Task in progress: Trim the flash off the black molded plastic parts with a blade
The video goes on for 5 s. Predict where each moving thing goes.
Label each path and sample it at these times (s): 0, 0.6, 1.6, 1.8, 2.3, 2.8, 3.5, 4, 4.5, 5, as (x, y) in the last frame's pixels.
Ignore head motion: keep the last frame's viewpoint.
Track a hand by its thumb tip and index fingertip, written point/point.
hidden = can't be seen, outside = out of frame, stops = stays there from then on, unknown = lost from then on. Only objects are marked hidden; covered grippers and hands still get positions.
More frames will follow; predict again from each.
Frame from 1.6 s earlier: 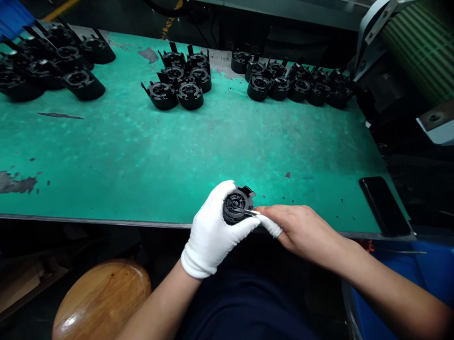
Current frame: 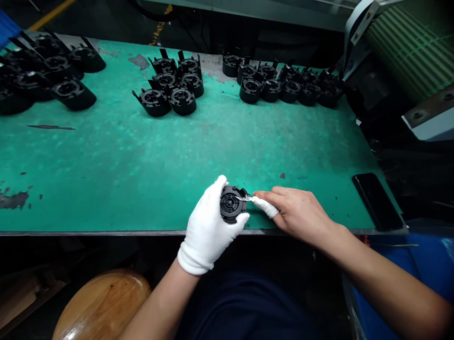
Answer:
black molded plastic part: (232, 203) (234, 202) (235, 205) (232, 204) (235, 202) (235, 204) (225, 203) (225, 202) (222, 201) (221, 191)
slim trimming blade: (250, 198) (250, 196) (256, 200) (253, 209) (252, 211) (248, 208) (242, 230) (234, 242) (301, 200) (244, 194)
left hand: (243, 214)/(223, 179) (246, 209)/(223, 180) (247, 213)/(227, 181) (240, 215)/(227, 179) (242, 217)/(239, 179) (242, 217)/(239, 180) (243, 215)/(215, 186) (245, 215)/(208, 185) (222, 214)/(212, 177) (240, 201)/(209, 168)
right hand: (268, 204)/(253, 194) (264, 205)/(255, 196) (270, 210)/(257, 204) (271, 218)/(258, 215) (271, 220)/(258, 222) (276, 216)/(258, 212) (249, 245)/(244, 250) (235, 246)/(231, 259) (304, 205)/(293, 216) (255, 197)/(246, 192)

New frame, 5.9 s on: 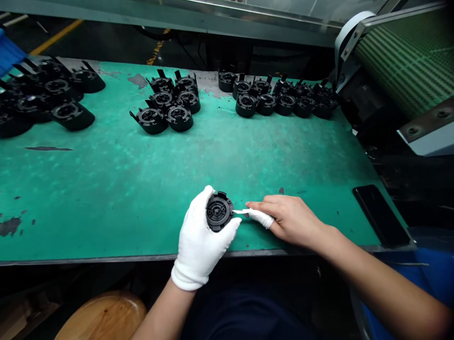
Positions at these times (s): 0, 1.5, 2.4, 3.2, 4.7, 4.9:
black molded plastic part: (219, 211) (226, 262) (235, 255) (244, 272) (213, 260) (214, 260)
slim trimming blade: (243, 212) (264, 269) (244, 256) (273, 262) (229, 259) (228, 259)
left hand: (236, 219)/(210, 189) (226, 265)/(216, 239) (234, 262)/(227, 244) (215, 320)/(197, 249) (223, 267)/(219, 250) (223, 267)/(220, 251)
right hand: (260, 218)/(246, 209) (255, 288)/(243, 263) (253, 260)/(261, 282) (257, 268)/(246, 253) (237, 263)/(231, 284) (237, 265)/(234, 286)

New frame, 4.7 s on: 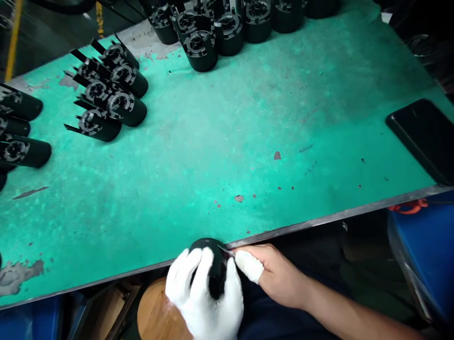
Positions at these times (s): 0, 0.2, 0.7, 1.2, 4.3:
black molded plastic part: (211, 260) (211, 260) (214, 263) (213, 262) (105, 136)
slim trimming blade: (229, 252) (229, 252) (234, 249) (232, 250) (231, 142)
left hand: (226, 260)/(211, 252) (227, 259)/(212, 253) (229, 259)/(219, 259) (229, 261)/(220, 263) (222, 221)/(170, 201)
right hand: (237, 257)/(236, 276) (238, 257)/(240, 277) (241, 256)/(238, 272) (241, 253)/(238, 270) (248, 132)/(247, 143)

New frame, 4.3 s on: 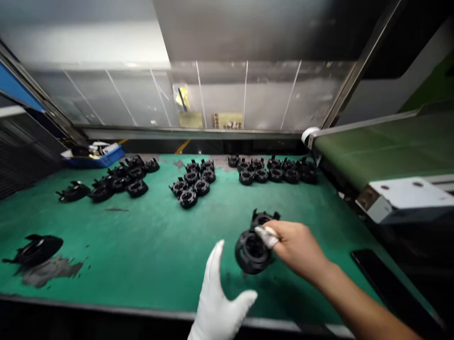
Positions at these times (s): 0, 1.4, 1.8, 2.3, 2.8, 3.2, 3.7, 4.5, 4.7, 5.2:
black molded plastic part: (264, 223) (247, 253) (249, 289) (250, 293) (226, 253) (227, 254) (219, 270) (221, 281) (223, 289) (227, 284)
black molded plastic part: (253, 251) (118, 196) stops
slim trimming blade: (260, 230) (277, 269) (275, 304) (302, 255) (255, 265) (272, 232) (250, 271) (269, 237) (249, 278) (240, 284)
left hand: (238, 282)/(220, 248) (245, 273)/(228, 231) (257, 310)/(248, 257) (255, 311)/(249, 256) (233, 274)/(217, 230) (238, 268)/(227, 231) (223, 285)/(214, 238) (227, 304)/(224, 251) (232, 311)/(223, 254) (245, 298)/(224, 256)
right hand: (268, 228)/(266, 233) (280, 274)/(272, 262) (291, 316)/(276, 299) (316, 273)/(304, 257) (273, 279)/(260, 263) (283, 247)/(276, 241) (263, 281)/(251, 273) (283, 256)/(273, 244) (265, 294)/(253, 273) (256, 291)/(246, 279)

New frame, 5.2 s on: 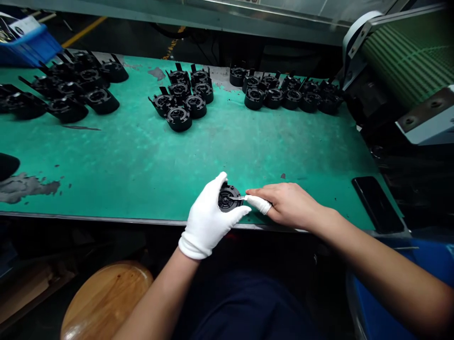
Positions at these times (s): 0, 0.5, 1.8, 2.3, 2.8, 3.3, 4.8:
left hand: (246, 208)/(224, 175) (245, 208)/(223, 175) (248, 210)/(226, 176) (249, 221)/(222, 174) (248, 214)/(225, 177) (249, 215)/(224, 177) (244, 206)/(227, 176)
right hand: (257, 203)/(247, 195) (265, 207)/(247, 195) (261, 206)/(251, 195) (254, 209)/(244, 204) (253, 206)/(243, 201) (258, 208)/(245, 201) (258, 215)/(252, 213)

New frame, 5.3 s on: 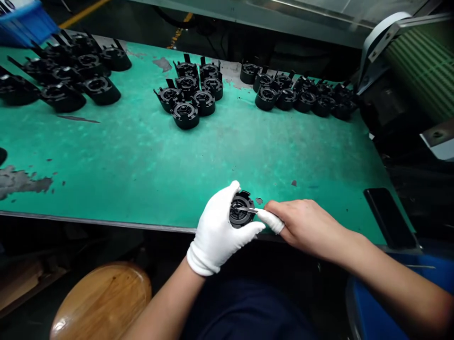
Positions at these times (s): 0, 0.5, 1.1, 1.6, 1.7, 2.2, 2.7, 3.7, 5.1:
slim trimming blade: (250, 210) (255, 212) (252, 216) (260, 207) (262, 200) (252, 203) (253, 200) (255, 218) (263, 218)
right hand: (279, 220)/(271, 220) (277, 218)/(275, 221) (270, 226)/(261, 226) (274, 216)/(262, 208) (276, 213)/(265, 208) (271, 205)/(265, 205) (275, 202)/(269, 205) (282, 231)/(271, 231) (288, 237)/(265, 218)

